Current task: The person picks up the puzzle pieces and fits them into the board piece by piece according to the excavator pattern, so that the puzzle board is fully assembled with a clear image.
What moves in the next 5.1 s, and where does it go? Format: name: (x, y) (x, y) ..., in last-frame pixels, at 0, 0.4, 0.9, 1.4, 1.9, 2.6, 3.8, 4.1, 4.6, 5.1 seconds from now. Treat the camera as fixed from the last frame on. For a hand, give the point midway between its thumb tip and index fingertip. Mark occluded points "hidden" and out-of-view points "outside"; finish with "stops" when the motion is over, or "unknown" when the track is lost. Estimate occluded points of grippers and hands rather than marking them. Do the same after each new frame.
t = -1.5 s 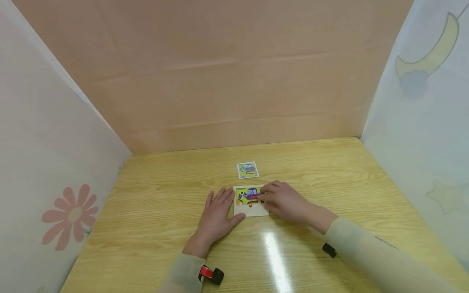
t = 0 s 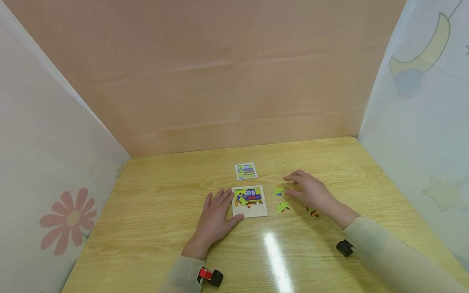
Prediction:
green and blue puzzle piece: (279, 191) (279, 191) (279, 191) (279, 191) (277, 187) (263, 190) (243, 203) (243, 208) stops
right hand: (289, 187) (286, 191) (286, 195) (286, 193) (284, 189) (271, 193) (250, 208) (248, 211) stops

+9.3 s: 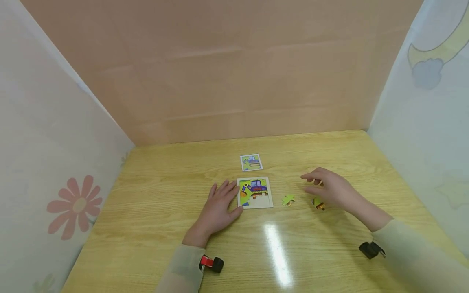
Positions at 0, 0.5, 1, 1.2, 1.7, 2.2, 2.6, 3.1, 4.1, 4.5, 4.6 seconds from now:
right hand: (308, 185) (311, 188) (301, 195) (298, 197) (293, 203) (293, 203) (295, 199) (298, 194) (299, 200) stops

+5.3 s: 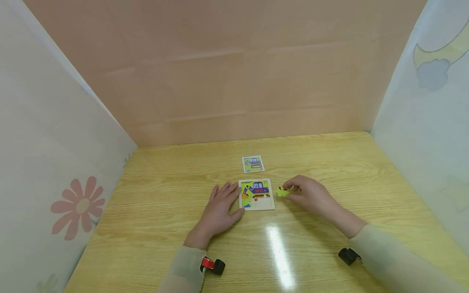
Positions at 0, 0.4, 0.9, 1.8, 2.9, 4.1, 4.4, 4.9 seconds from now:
green puzzle piece with small red marks: (281, 192) (270, 194) (259, 199) stops
right hand: (289, 195) (277, 196) (266, 202) (262, 206) (264, 205) (266, 203) (267, 203) (271, 203)

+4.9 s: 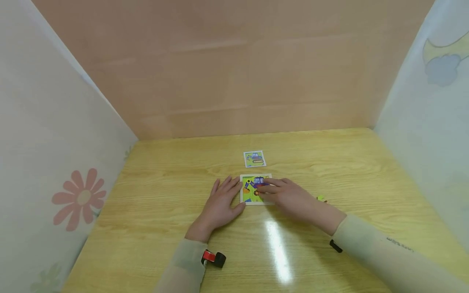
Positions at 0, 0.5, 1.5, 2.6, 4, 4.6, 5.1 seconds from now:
right hand: (272, 199) (283, 189) (323, 196) (326, 204) (328, 198) (326, 198) (322, 194)

